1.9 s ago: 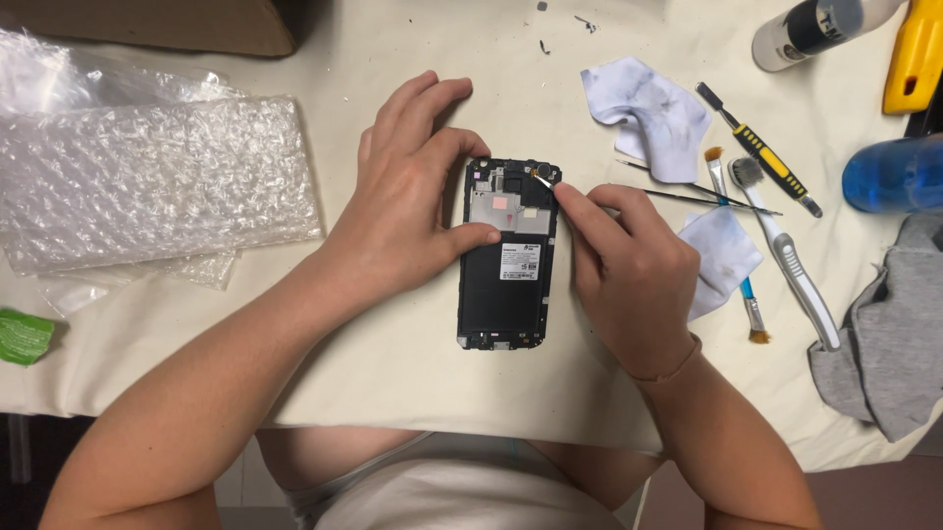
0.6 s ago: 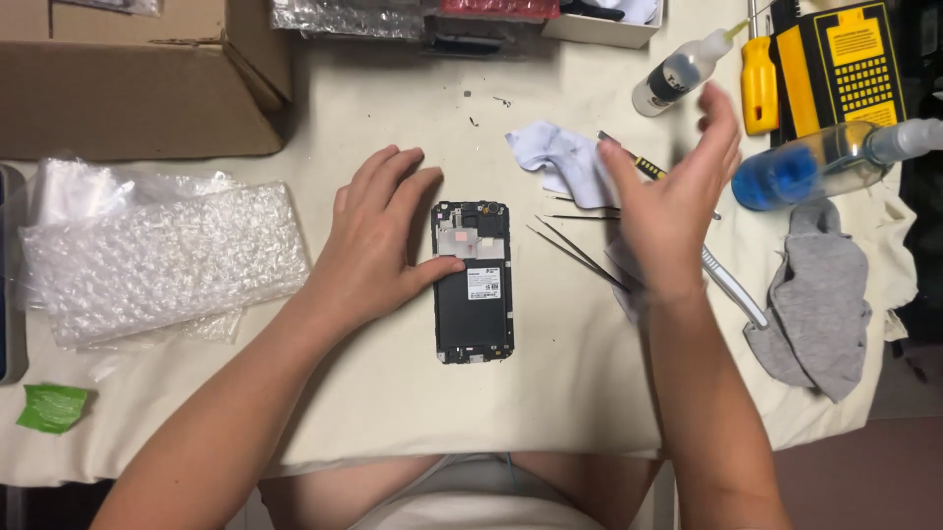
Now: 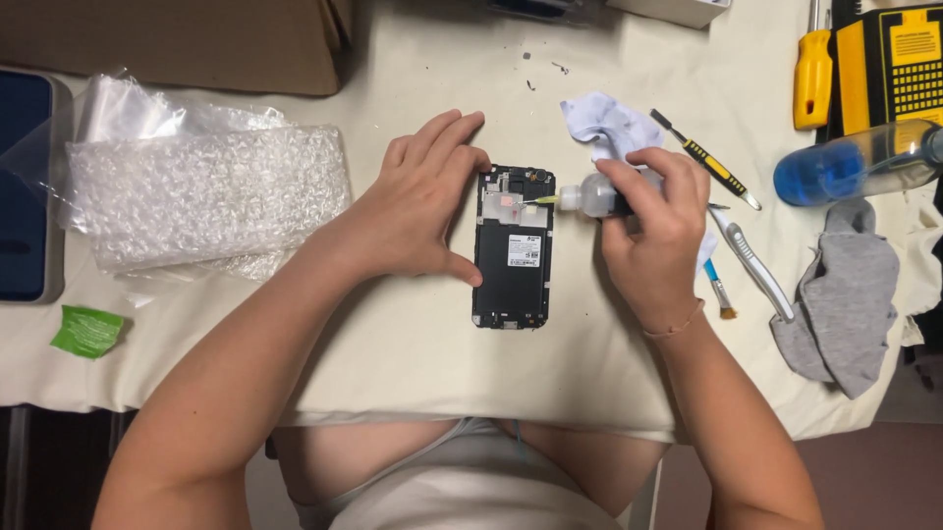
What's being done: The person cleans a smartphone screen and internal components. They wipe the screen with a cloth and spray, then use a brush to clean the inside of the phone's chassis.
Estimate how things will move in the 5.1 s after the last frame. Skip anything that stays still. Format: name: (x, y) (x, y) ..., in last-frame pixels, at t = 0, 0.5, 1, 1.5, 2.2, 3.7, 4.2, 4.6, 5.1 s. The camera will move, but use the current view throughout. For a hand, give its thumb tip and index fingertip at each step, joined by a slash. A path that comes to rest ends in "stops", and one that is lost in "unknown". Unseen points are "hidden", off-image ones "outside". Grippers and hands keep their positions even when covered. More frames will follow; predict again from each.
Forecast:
black smartphone chassis: (513, 247) (512, 247) (513, 248) (513, 248) (514, 246) (493, 270) (522, 232) stops
small clear needle-tip bottle with black label: (611, 196) (600, 200) (627, 212) (620, 182) (586, 250) (778, 75) (740, 83) stops
blue double-ended brush: (704, 253) (704, 253) (704, 253) (704, 253) (704, 253) (704, 253) (704, 253) (703, 255) (893, 372)
left hand: (481, 289)/(482, 172) (480, 292)/(481, 172) (481, 292)/(482, 171) (481, 293)/(481, 168) (479, 300)/(481, 168) (444, 296)/(471, 200) (488, 285)/(468, 186) (489, 286)/(469, 187) (499, 309)/(522, 257)
right hand: (629, 208)/(602, 164) (627, 200)/(589, 169) (653, 227)/(616, 184) (647, 200)/(612, 148) (616, 253)/(575, 222) (731, 83)/(797, 70) (738, 217)/(741, 206) (713, 285)/(718, 272) (907, 423)/(892, 409)

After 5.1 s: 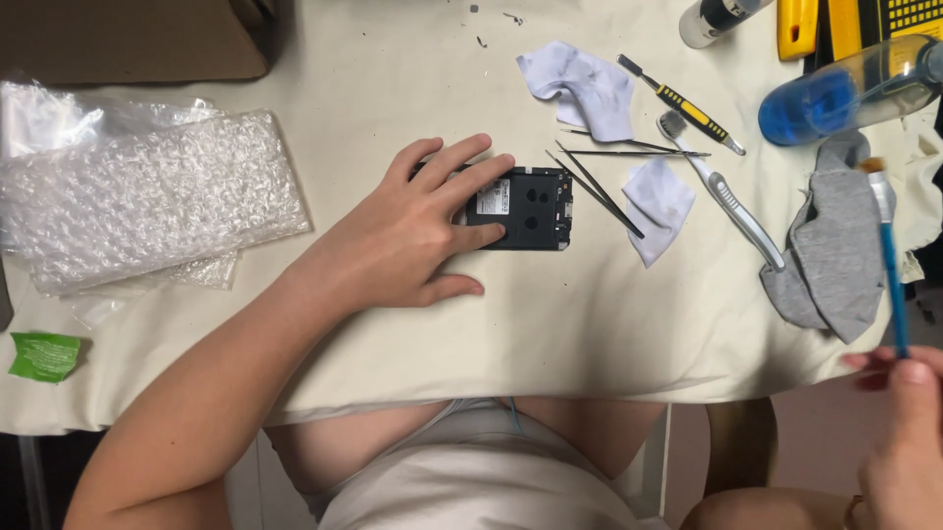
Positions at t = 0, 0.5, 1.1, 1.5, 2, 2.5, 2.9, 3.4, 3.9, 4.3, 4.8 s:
blue double-ended brush: (899, 317) (699, 193) (653, 205) (665, 210) (657, 216) (641, 209) (636, 209) (603, 240) (588, 244) (584, 238) (571, 217)
left hand: (479, 290)/(498, 232) (405, 258)/(437, 156) (419, 260)/(432, 160) (424, 253)/(427, 161) (422, 253)/(429, 163) stops
right hand: (914, 368)/(898, 354) (628, 168)/(590, 165) (609, 193)/(570, 197) (607, 208)/(574, 222) (604, 223)/(572, 244) (599, 190)/(556, 191) (587, 188)/(553, 181) (537, 243)/(525, 244) (517, 241)/(508, 240) (528, 230)/(507, 227) (519, 192)/(508, 189)

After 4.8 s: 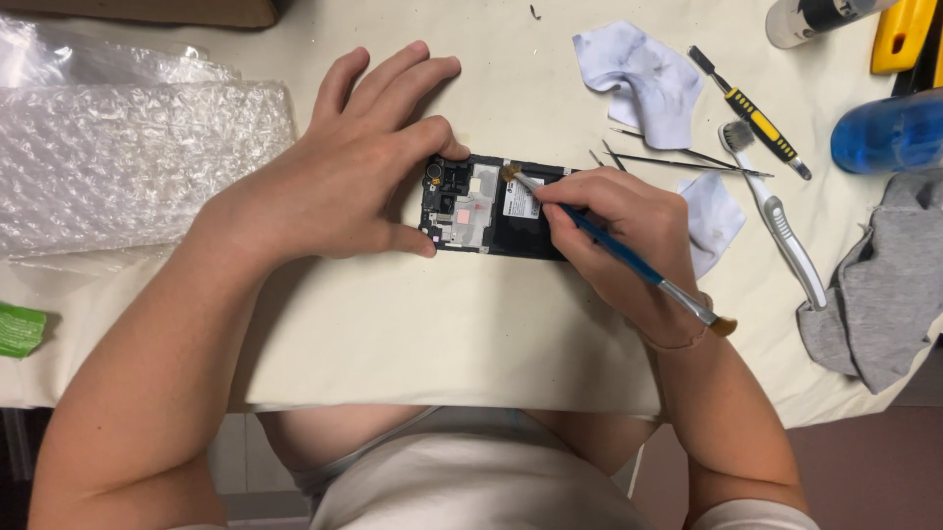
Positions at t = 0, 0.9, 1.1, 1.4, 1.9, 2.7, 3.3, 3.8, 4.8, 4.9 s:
blue double-ended brush: (611, 246) (667, 281) (666, 255) (666, 265) (617, 275) (587, 256) (589, 270) (605, 256) (591, 271) (578, 272)
right hand: (552, 203)/(540, 199) (595, 264)/(584, 272) (603, 219)/(588, 224) (595, 239)/(584, 244) (539, 255)/(535, 262) (516, 225)/(508, 233) (517, 256)/(506, 258) (532, 241)/(517, 245) (518, 253)/(513, 262) (502, 253)/(495, 257)

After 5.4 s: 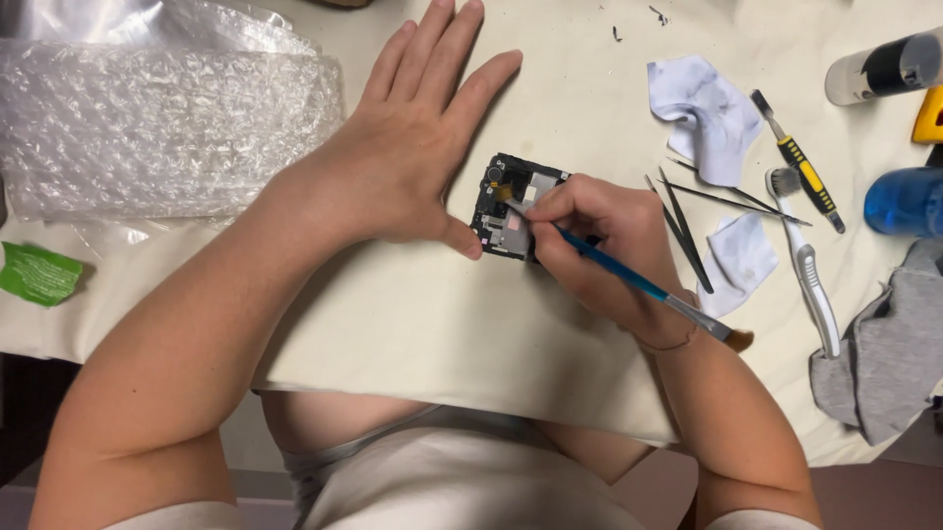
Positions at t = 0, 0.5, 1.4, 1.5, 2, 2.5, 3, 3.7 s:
blue double-ended brush: (613, 265) (623, 237) (620, 264) (611, 272) (595, 278) (585, 309) (782, 305) (750, 292)
left hand: (479, 263)/(512, 57) (477, 261)/(511, 54) (483, 256)/(516, 50) (484, 258)/(516, 52) (483, 256)/(516, 51) (477, 256)/(518, 51) (472, 251)/(542, 75) (470, 252)/(549, 144)
right hand: (534, 221)/(531, 223) (554, 188)/(549, 192) (546, 227)/(544, 234) (548, 224)/(539, 226) (530, 229)/(531, 233) (516, 262)/(514, 268) (703, 254)/(683, 250) (681, 283)/(705, 304)

